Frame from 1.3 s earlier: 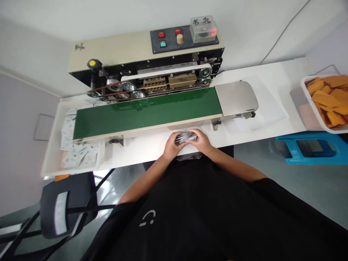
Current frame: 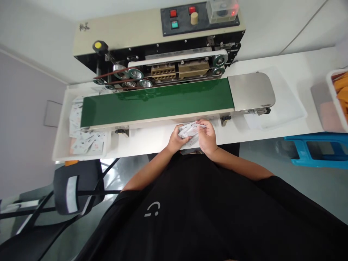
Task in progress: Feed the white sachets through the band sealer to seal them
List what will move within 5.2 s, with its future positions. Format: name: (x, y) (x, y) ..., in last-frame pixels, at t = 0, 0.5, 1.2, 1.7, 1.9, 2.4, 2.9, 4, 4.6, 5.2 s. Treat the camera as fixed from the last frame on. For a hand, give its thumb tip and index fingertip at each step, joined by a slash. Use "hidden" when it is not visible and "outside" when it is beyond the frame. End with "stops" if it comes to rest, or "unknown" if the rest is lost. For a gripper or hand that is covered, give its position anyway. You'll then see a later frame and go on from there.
white sachet: hidden (190, 159) (235, 72) (204, 76) (95, 92) (95, 92) (95, 92) (95, 92) (95, 92) hidden
white sachet: hidden hidden hidden hidden hidden hidden hidden (211, 75) (93, 92) (93, 92)
right hand: (200, 126)/(199, 124) (192, 162)/(189, 158) (237, 77)/(236, 80) (214, 72)/(214, 78) (214, 105)/(214, 105) (195, 135)/(196, 131) (196, 134)/(198, 134) (217, 79)/(218, 78) (189, 140)/(195, 139) (195, 132)/(199, 134)

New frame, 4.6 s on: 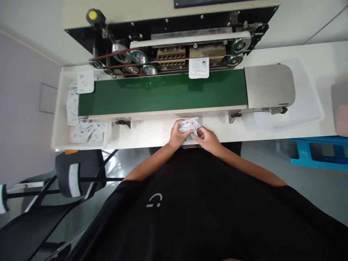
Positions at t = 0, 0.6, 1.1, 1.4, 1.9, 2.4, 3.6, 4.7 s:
white sachet: hidden (199, 126) (264, 71) (250, 66) (217, 64) stops
white sachet: hidden hidden hidden hidden hidden hidden (257, 65) (195, 69)
right hand: (194, 136)/(199, 135) (201, 128)/(204, 130) (262, 85)/(272, 80) (255, 74)/(262, 71) (233, 75)/(238, 78) (196, 129)/(199, 127) (254, 78)/(252, 78) (201, 127)/(204, 129)

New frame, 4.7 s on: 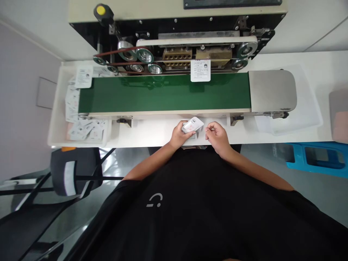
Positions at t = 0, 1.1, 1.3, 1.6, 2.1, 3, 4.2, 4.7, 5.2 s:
white sachet: hidden (221, 122) (229, 118) (253, 90) (259, 68) (210, 69) stops
white sachet: hidden hidden hidden hidden hidden hidden (234, 107) (243, 102) (253, 94)
right hand: (204, 129)/(207, 131) (232, 115)/(227, 115) (232, 114)/(232, 111) (250, 100)/(254, 91) (259, 77)/(261, 71) (211, 121)/(214, 125) (239, 110)/(242, 105) (247, 104)/(250, 101) (258, 98)/(263, 93)

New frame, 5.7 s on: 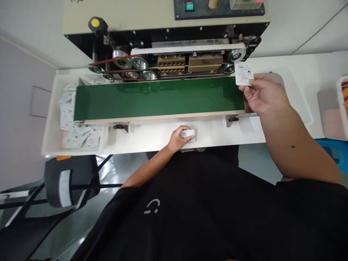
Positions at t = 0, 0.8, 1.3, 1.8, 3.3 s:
white sachet: (244, 73) (204, 75) stops
right hand: (246, 82)/(250, 78) (202, 141)/(207, 144) (189, 138)/(194, 138) (191, 138)/(195, 140) (249, 81)/(255, 78)

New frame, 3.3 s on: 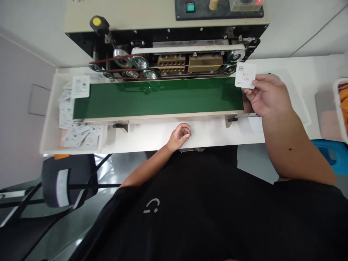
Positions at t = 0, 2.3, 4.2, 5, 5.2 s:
white sachet: (245, 75) (129, 79) hidden hidden hidden
left hand: (189, 136)/(188, 128) (192, 136)/(191, 130) (195, 140)/(194, 133) (193, 136)/(190, 129) (192, 136)/(189, 126)

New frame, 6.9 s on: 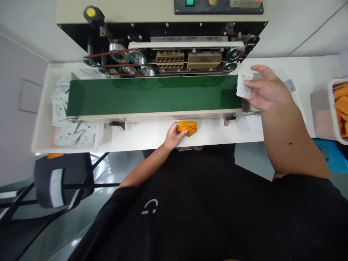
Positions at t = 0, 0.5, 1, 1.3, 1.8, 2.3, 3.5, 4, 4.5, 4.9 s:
white sachet: (245, 84) (238, 71) (214, 72) (214, 72) (214, 72) (214, 72) (214, 72) hidden hidden hidden
orange sachet: hidden hidden hidden hidden hidden hidden hidden (201, 128) (250, 81) (238, 69)
left hand: (186, 132)/(183, 126) (187, 132)/(183, 126) (187, 132)/(183, 126) (190, 136)/(188, 128) (191, 134)/(189, 130) (193, 136)/(189, 130) (186, 130)/(186, 124) stops
right hand: (241, 84)/(248, 72) (235, 66)/(252, 59) (219, 116)/(226, 122) (193, 137)/(192, 130) (198, 131)/(198, 125) (197, 133)/(200, 130) (197, 130)/(196, 125) (203, 132)/(203, 118) (252, 87)/(255, 86) (244, 76)/(245, 72)

